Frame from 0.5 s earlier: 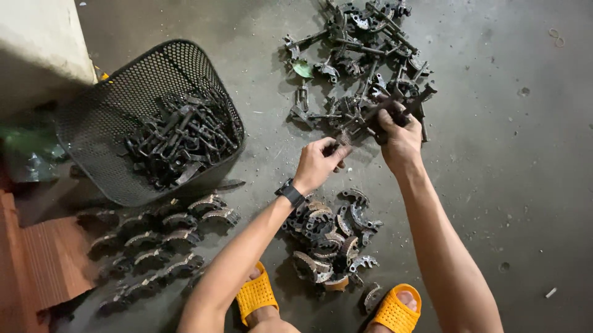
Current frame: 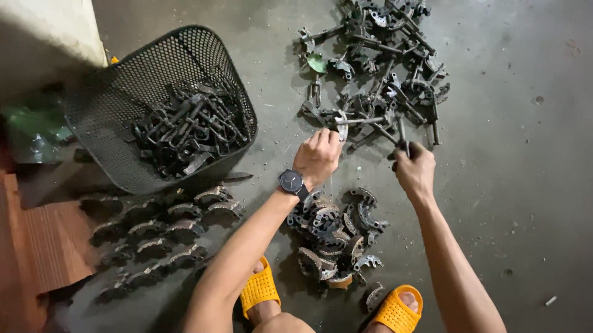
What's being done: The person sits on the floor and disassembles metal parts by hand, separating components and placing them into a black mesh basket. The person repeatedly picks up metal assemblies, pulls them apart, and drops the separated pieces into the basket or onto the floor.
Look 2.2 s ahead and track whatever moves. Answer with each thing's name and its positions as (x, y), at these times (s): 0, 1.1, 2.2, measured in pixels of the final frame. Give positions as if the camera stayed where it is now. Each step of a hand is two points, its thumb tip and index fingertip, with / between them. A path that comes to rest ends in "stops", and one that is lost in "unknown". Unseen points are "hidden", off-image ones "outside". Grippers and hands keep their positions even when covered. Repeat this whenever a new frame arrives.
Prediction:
dark metal shaft with flat lever end: (403, 141) (374, 129) (383, 114)
left hand: (341, 141)/(334, 140) (342, 128)/(341, 141) (337, 132)/(344, 134)
right hand: (397, 148)/(395, 146) (375, 142)/(380, 149) (386, 132)/(387, 141)

